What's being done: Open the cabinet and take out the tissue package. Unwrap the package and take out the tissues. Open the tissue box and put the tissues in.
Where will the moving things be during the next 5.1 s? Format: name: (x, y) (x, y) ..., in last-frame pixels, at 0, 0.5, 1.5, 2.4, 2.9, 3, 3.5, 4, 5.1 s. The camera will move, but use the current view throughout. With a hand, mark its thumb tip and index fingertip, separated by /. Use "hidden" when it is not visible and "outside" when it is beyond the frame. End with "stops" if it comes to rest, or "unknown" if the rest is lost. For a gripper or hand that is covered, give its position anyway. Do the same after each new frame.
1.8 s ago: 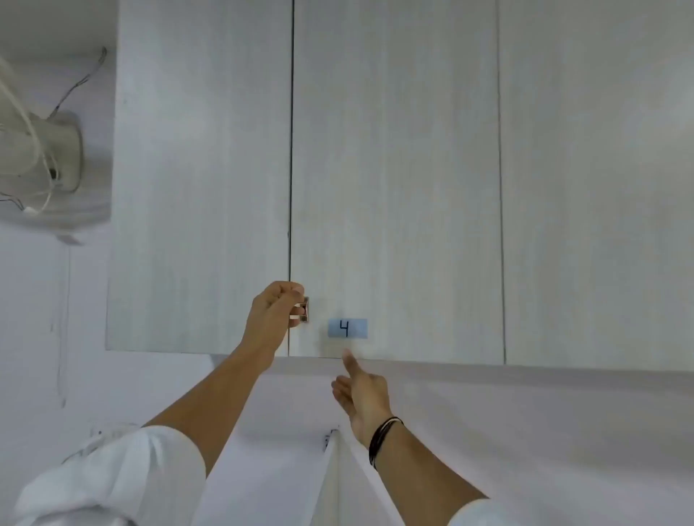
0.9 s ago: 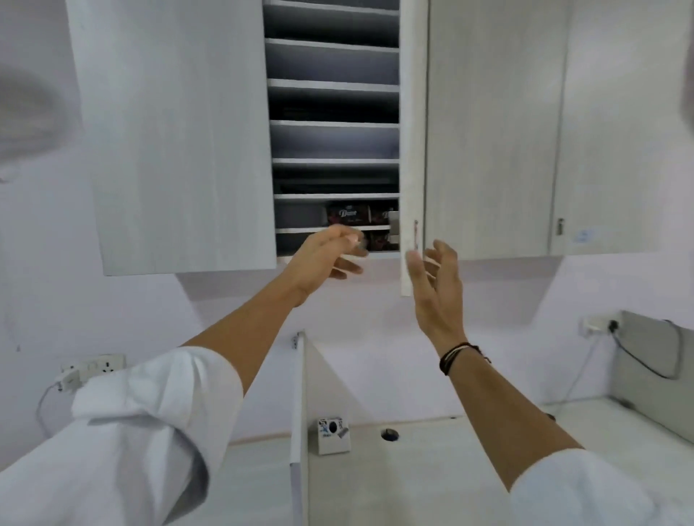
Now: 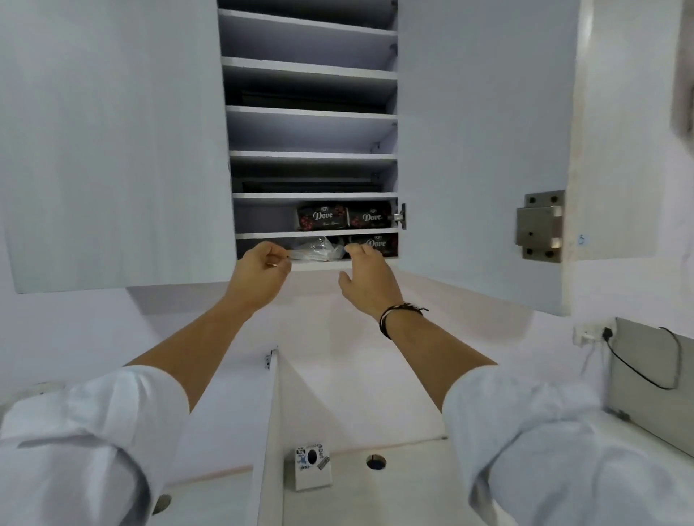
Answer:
Dove plastic tissue wrapper: (316, 251) (308, 252) (350, 456) (345, 454) (338, 477) (342, 507) outside stops
stack of white tissues: hidden hidden (348, 456) (354, 450) (383, 419) (367, 451) outside outside hidden
white tissue box with stickers: (312, 466) (312, 466) (312, 466) (312, 466) (312, 466) (312, 466) (312, 466) (310, 462) outside
left hand: (287, 261)/(288, 256) (293, 256)/(289, 252) (324, 424)/(327, 459) (340, 448)/(337, 451) (315, 490)/(317, 490) (326, 507)/(321, 512) outside (314, 495)/(310, 495) (354, 509)/(349, 502)
right hand: (345, 273)/(348, 250) (323, 264)/(324, 257) (376, 444)/(355, 440) (359, 451)/(356, 433) (386, 417)/(377, 406) (373, 450)/(365, 441) (345, 512)/(355, 492) (325, 490)/(315, 459) (366, 512)/outside

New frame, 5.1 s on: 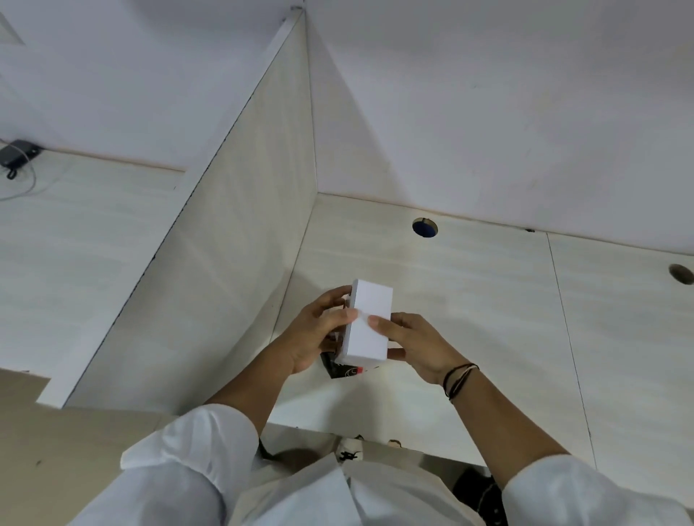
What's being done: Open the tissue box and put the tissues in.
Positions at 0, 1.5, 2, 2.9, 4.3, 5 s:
stack of white tissues: hidden (362, 317) (387, 277) (337, 322) (353, 321) (312, 287)
white tissue box with stickers: (365, 323) (319, 333) (323, 332) (335, 316) (358, 322) (313, 292)
left hand: (357, 307)/(358, 288) (307, 335)/(297, 332) (309, 313)/(297, 324) (342, 289)/(321, 299) (335, 339)/(327, 302) (305, 310)/(295, 289)
right hand: (371, 318)/(364, 325) (359, 319)/(371, 315) (394, 287)/(388, 276) (352, 320)/(354, 311) (371, 295)/(391, 311) (360, 377)/(359, 372)

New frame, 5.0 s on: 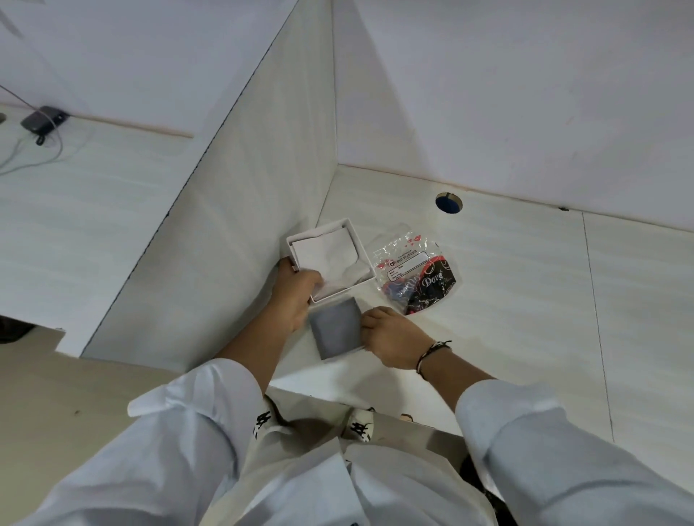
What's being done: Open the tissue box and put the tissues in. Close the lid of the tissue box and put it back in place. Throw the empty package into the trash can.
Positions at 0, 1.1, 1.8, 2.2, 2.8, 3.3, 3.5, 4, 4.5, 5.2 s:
Dove plastic tissue wrapper: (412, 272) (412, 272) (412, 272) (412, 272) (412, 272) (412, 272) (412, 272) (412, 272) (403, 296) outside
stack of white tissues: (329, 259) (328, 281) hidden hidden hidden hidden hidden hidden hidden hidden
white tissue box with stickers: (330, 261) (348, 280) (347, 286) (358, 280) (349, 274) (371, 260) (371, 234) (359, 192) stops
gray square tissue box lid: (337, 329) (371, 273) (363, 258) (371, 260) (349, 268) (370, 275) hidden hidden hidden hidden
left hand: (321, 281)/(312, 260) (332, 251)/(336, 261) (340, 257)/(353, 262) (335, 258)/(350, 259) (316, 255)/(342, 260) (348, 284)/(349, 235) (345, 250)/(345, 203) (377, 216)/(358, 211) (391, 297)/(353, 269) (409, 467)/(417, 470)
right hand: (375, 351)/(374, 346) (391, 237)/(391, 258) (381, 238)/(369, 250) (395, 227)/(390, 253) (358, 246)/(362, 245) (386, 222)/(381, 247) (384, 213)/(383, 225) (391, 201)/(393, 195) (421, 305)/(422, 302) outside

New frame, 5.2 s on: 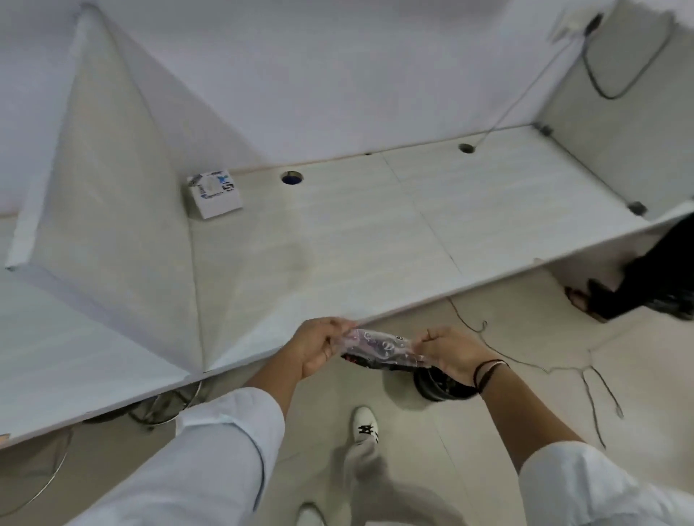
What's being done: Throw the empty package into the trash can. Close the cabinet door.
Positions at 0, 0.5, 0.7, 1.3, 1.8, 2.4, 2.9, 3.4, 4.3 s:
Dove plastic tissue wrapper: (380, 349) (506, 310) (488, 320) (473, 333) hidden hidden hidden hidden hidden
left hand: (343, 334)/(348, 330) (445, 333)/(449, 329) (452, 330)/(455, 329) (437, 345)/(442, 342) (383, 294)/(384, 287) unknown
right hand: (408, 349)/(412, 352) (498, 354)/(494, 356) (488, 367)/(485, 370) (454, 379)/(456, 368) (416, 308)/(409, 301) unknown

